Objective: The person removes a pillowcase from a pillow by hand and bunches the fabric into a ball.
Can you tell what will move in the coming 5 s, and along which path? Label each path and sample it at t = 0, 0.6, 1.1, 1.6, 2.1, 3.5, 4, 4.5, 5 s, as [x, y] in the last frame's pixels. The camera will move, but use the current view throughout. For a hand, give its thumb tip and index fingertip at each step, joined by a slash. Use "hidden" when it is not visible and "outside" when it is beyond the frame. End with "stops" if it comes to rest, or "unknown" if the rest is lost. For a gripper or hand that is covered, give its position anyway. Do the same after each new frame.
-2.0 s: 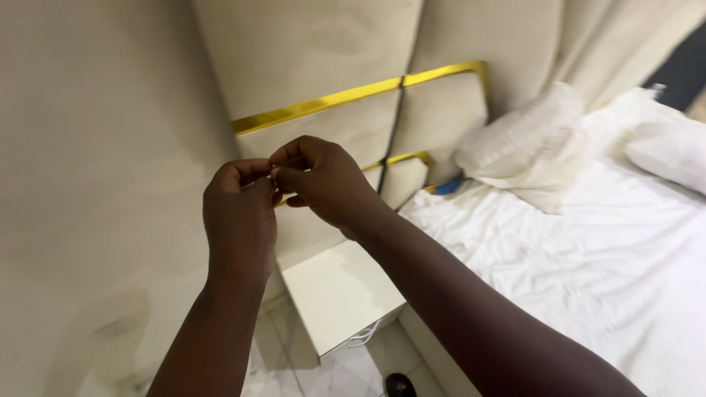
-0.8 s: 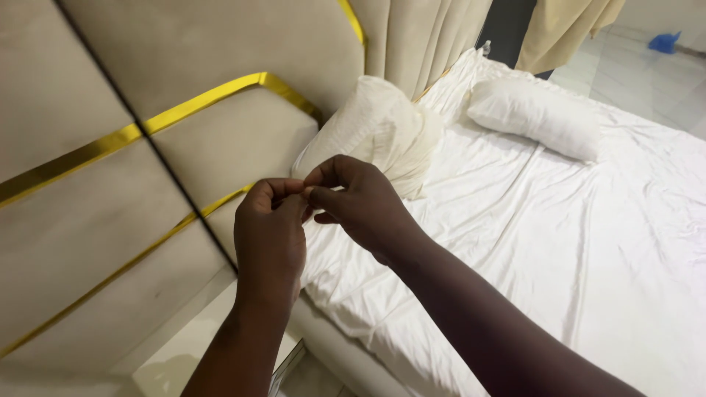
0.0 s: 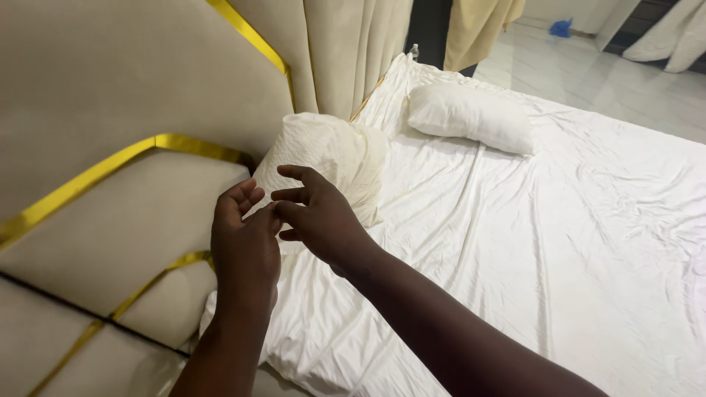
cream textured pillowcase: [329, 157] [329, 157] [314, 176] [345, 169] [371, 191] [379, 165] [368, 169] [366, 164] [359, 175]
white pillow with tag: [329, 157] [329, 157] [314, 176] [342, 178] [376, 182] [380, 172] [370, 175] [366, 174] [362, 182]
left hand: [271, 204]/[256, 182] [260, 155]/[252, 144] [296, 183]/[276, 155] [337, 120]/[331, 119] [378, 99]/[369, 97] [461, 172]/[473, 160] [445, 180]/[454, 164] [433, 174]/[439, 165] [460, 168]/[436, 163]
right hand: [279, 204]/[281, 169] [265, 155]/[278, 139] [302, 175]/[315, 165] [355, 128]/[366, 120] [418, 166]/[447, 150] [474, 164]/[468, 153] [464, 186]/[479, 168] [459, 189]/[474, 174] [458, 187]/[466, 178]

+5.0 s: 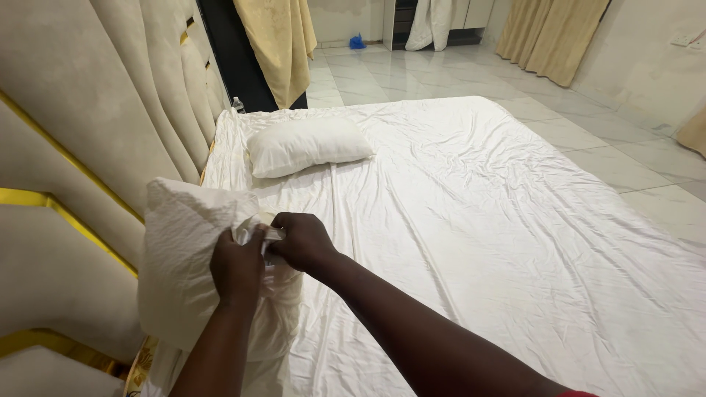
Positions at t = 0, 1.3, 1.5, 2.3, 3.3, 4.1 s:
cream textured pillowcase: [196, 265] [267, 293] [275, 287] [276, 296] [283, 299] [235, 251]
white pillow with tag: [204, 270] [275, 293] [283, 287] [289, 298] [293, 305] [283, 303]
left hand: [262, 226]/[241, 230] [265, 214]/[262, 219] [288, 209]/[242, 194] [253, 203]/[256, 217] [236, 237]/[225, 247] [293, 193]/[290, 200]
right hand: [268, 246]/[275, 231] [298, 238]/[303, 227] [299, 236]/[302, 223] [280, 238]/[289, 206] [291, 235]/[290, 229] [293, 212]/[301, 208]

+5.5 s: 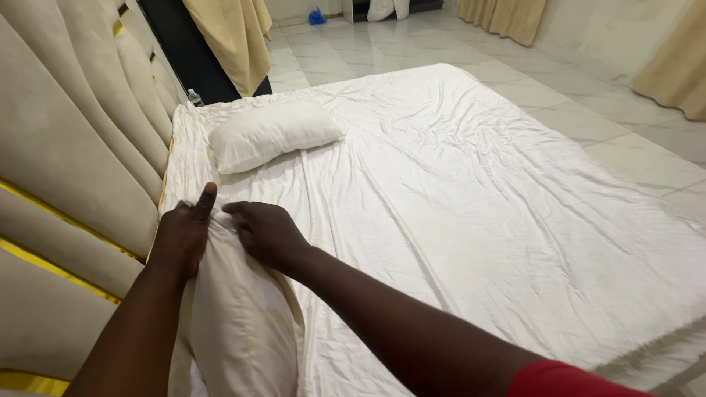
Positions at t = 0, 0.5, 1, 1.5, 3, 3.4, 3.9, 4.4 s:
cream textured pillowcase: [237, 287] [243, 252] [211, 246] [232, 223] [242, 278] [235, 307] [252, 318] [258, 333]
white pillow with tag: [240, 314] [239, 307] [201, 295] [226, 277] [245, 214] [232, 232] [229, 247] [229, 291]
left hand: [216, 189]/[206, 221] [219, 206]/[223, 209] [154, 177]/[155, 186] [187, 171]/[182, 180] [246, 224]/[202, 195] [195, 214]/[198, 221] [169, 224]/[193, 218] [207, 270]/[224, 270]
right hand: [234, 233]/[226, 212] [262, 225]/[263, 224] [247, 293]/[234, 269] [215, 261]/[230, 210] [275, 174]/[273, 182] [260, 197]/[272, 198] [293, 206]/[290, 201] [261, 190]/[257, 195]

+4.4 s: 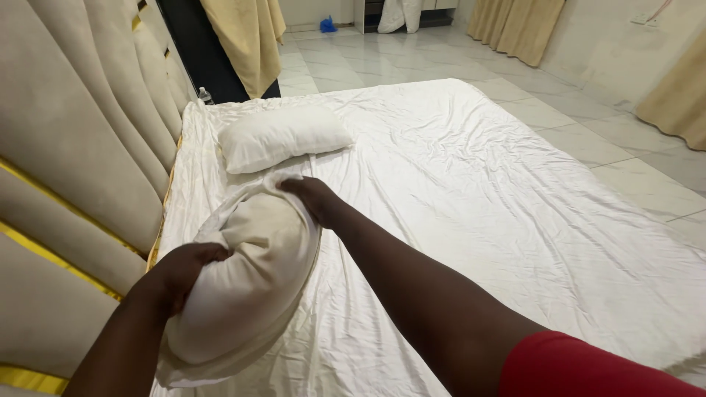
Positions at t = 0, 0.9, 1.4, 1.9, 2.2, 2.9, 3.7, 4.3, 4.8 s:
cream textured pillowcase: [270, 325] [277, 334] [277, 342] [261, 343] [251, 292] [266, 288] [312, 269] [294, 277] [288, 274]
white pillow with tag: [243, 281] [273, 286] [259, 282] [257, 255] [286, 227] [284, 236] [289, 196] [267, 183] [262, 175]
left hand: [222, 258]/[237, 259] [244, 217]/[250, 211] [228, 180]/[254, 189] [258, 184]/[273, 186] [242, 193]/[248, 192] [246, 188]/[236, 194] [249, 207]/[251, 202] [256, 245]/[252, 235] [216, 175]/[230, 163]
right hand: [280, 180]/[274, 186] [246, 269]/[254, 235] [236, 244]/[230, 226] [245, 196]/[234, 168] [291, 168]/[290, 160] [299, 189]/[301, 192] [328, 170]/[315, 168] [318, 139]/[293, 139] [316, 129]/[294, 131]

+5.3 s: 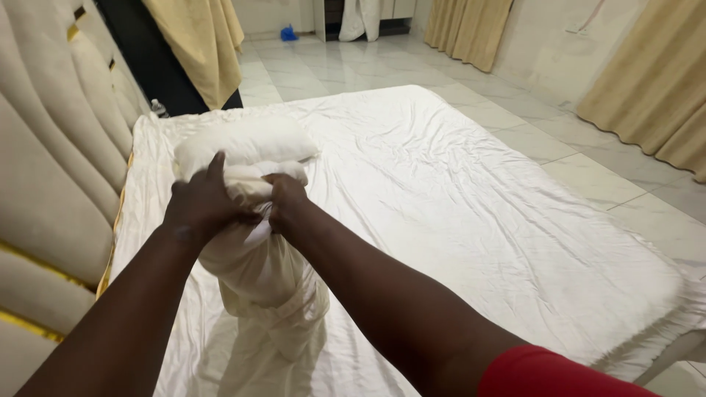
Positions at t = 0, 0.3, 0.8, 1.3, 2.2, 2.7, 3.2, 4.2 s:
cream textured pillowcase: [281, 314] [293, 321] [301, 332] [298, 341] [271, 338] [272, 328] [284, 326] [293, 292]
white pillow with tag: [254, 243] [255, 250] [273, 259] [269, 273] [239, 236] [259, 190] [295, 196] [284, 131]
left hand: [258, 221]/[218, 154] [255, 219]/[229, 209] [260, 218]/[255, 210] [253, 227]/[259, 193] [206, 181]/[195, 184] [267, 253]/[263, 239] [285, 261]/[266, 240] [252, 188]/[248, 171]
right hand: [267, 174]/[253, 182] [274, 208]/[266, 210] [302, 230]/[299, 225] [308, 227]/[311, 224] [261, 298]/[292, 247] [269, 232]/[276, 235] [266, 190]/[278, 192] [250, 130]/[261, 129]

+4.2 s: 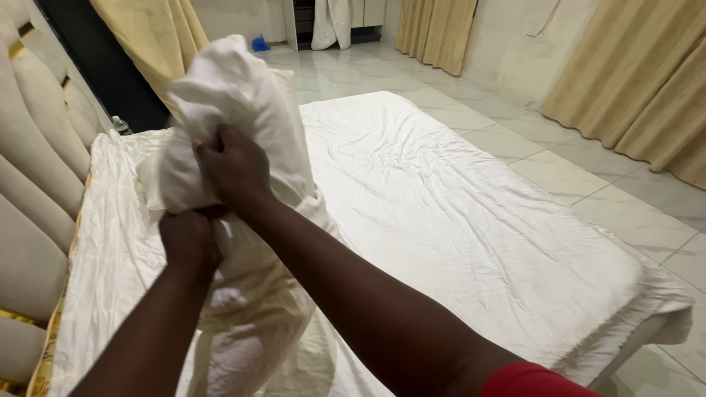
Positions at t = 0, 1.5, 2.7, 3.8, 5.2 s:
cream textured pillowcase: [259, 309] [245, 250] [254, 264] [260, 232] [239, 245]
white pillow with tag: [237, 143] [182, 86] [248, 259] [185, 186] [168, 227]
left hand: [210, 204]/[206, 187] [184, 134]/[189, 127] [219, 160]/[231, 165] [158, 128]/[161, 133] [146, 217]/[166, 218]
right hand: [199, 145]/[213, 143] [210, 186]/[216, 184] [207, 160]/[217, 148] [222, 164]/[214, 145] [187, 215]/[181, 172]

